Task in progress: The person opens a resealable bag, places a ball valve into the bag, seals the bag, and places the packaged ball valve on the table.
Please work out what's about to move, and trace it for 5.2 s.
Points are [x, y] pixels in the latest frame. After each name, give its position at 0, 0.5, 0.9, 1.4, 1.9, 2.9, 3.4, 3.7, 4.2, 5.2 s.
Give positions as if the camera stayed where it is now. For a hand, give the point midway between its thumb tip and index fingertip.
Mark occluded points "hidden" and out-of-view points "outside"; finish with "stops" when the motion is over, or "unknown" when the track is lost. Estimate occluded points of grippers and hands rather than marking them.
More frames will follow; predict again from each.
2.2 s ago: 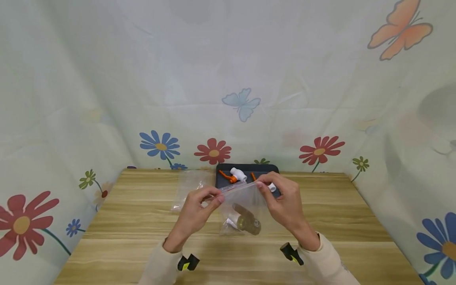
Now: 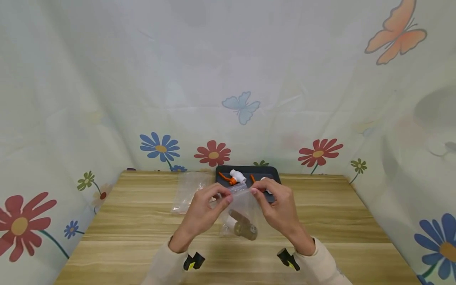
clear resealable bag containing a brass ball valve: [241, 216] [243, 215] [252, 216] [256, 213] [266, 216] [281, 213] [279, 208] [273, 204] [268, 204] [278, 207]
left hand: [236, 197] [231, 199] [228, 202] [229, 199] [250, 202] [259, 203] [255, 191] [252, 186] [250, 182] [240, 175]
right hand: [253, 189] [256, 188] [265, 187] [279, 187] [301, 196] [302, 194] [296, 185] [290, 180] [287, 180] [284, 170]

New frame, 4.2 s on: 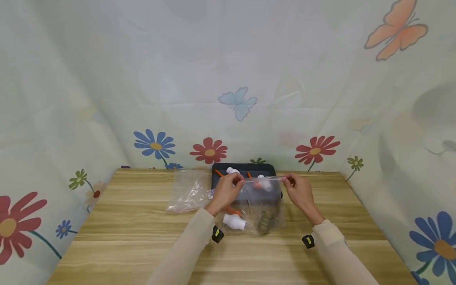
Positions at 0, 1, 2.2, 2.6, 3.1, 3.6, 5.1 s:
clear resealable bag containing a brass ball valve: [264, 208] [276, 216] stops
left hand: [247, 180] [236, 174] [214, 183] [204, 187] [199, 194] [196, 199] [192, 196]
right hand: [284, 178] [281, 169] [260, 175] [251, 180] [243, 188] [236, 194] [231, 196]

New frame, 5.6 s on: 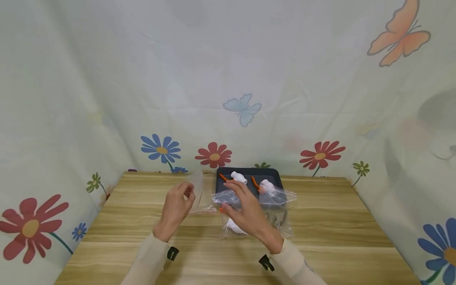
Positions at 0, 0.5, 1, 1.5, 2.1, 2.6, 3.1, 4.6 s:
clear resealable bag with red zip line: [197, 187] [204, 181] [216, 174] [222, 174] [225, 174] [233, 176] [233, 181] [210, 202]
left hand: [197, 190] [201, 185] [214, 182] [225, 184] [228, 191] [218, 190] [219, 188] [208, 193]
right hand: [227, 193] [221, 189] [223, 185] [231, 184] [244, 189] [259, 190] [249, 189] [248, 178]

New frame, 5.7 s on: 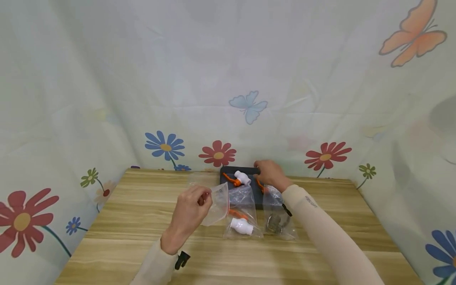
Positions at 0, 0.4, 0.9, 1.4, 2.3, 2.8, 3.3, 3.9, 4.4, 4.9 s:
clear resealable bag with red zip line: [215, 204] [216, 204] [217, 205] [217, 206] [220, 204] [221, 202] [221, 199] [222, 196] [226, 193] [230, 195]
white ball valve with orange handle: [268, 188] [267, 188] [265, 186] [261, 181] [271, 170] [270, 165] [271, 161] [271, 159] [268, 173] [263, 190]
left hand: [214, 194] [215, 194] [215, 195] [217, 196] [219, 194] [220, 191] [220, 189] [219, 186] [222, 184] [226, 181]
right hand: [257, 171] [259, 176] [258, 183] [261, 180] [268, 165] [268, 159] [270, 155] [274, 157] [270, 169] [260, 184]

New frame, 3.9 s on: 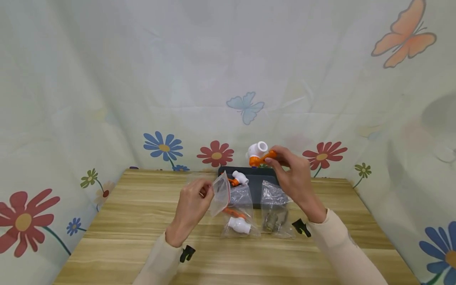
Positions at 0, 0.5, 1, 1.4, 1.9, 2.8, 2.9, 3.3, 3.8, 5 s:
clear resealable bag with red zip line: [219, 195] [223, 192] [227, 194] [228, 197] [228, 198] [230, 202] [230, 202] [229, 205] [228, 206] [225, 204]
white ball valve with orange handle: [259, 155] [250, 166] [237, 175] [235, 181] [236, 186] [234, 194] [233, 196] [231, 203] [229, 209] [220, 214]
left hand: [216, 186] [219, 183] [223, 180] [225, 181] [225, 181] [233, 186] [233, 187] [234, 187] [233, 186] [220, 180]
right hand: [269, 156] [265, 168] [255, 182] [250, 189] [245, 190] [237, 194] [236, 195] [235, 199] [234, 200] [242, 197]

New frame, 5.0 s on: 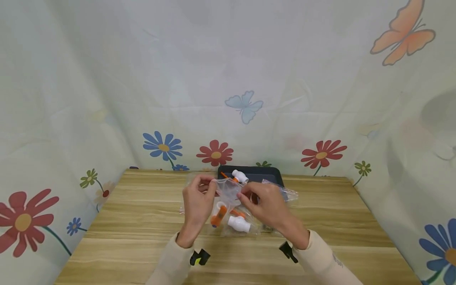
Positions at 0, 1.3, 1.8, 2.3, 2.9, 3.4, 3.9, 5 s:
clear resealable bag with red zip line: [224, 203] [227, 204] [235, 206] [239, 211] stops
white ball valve with orange handle: [219, 213] [227, 216] [235, 214] [237, 221] stops
left hand: [220, 179] [220, 180] [218, 182] [238, 186] [242, 192] [238, 193] [237, 194] [234, 196]
right hand: [242, 195] [238, 190] [246, 184] [245, 188] [243, 191] [244, 191] [244, 191] [249, 190]

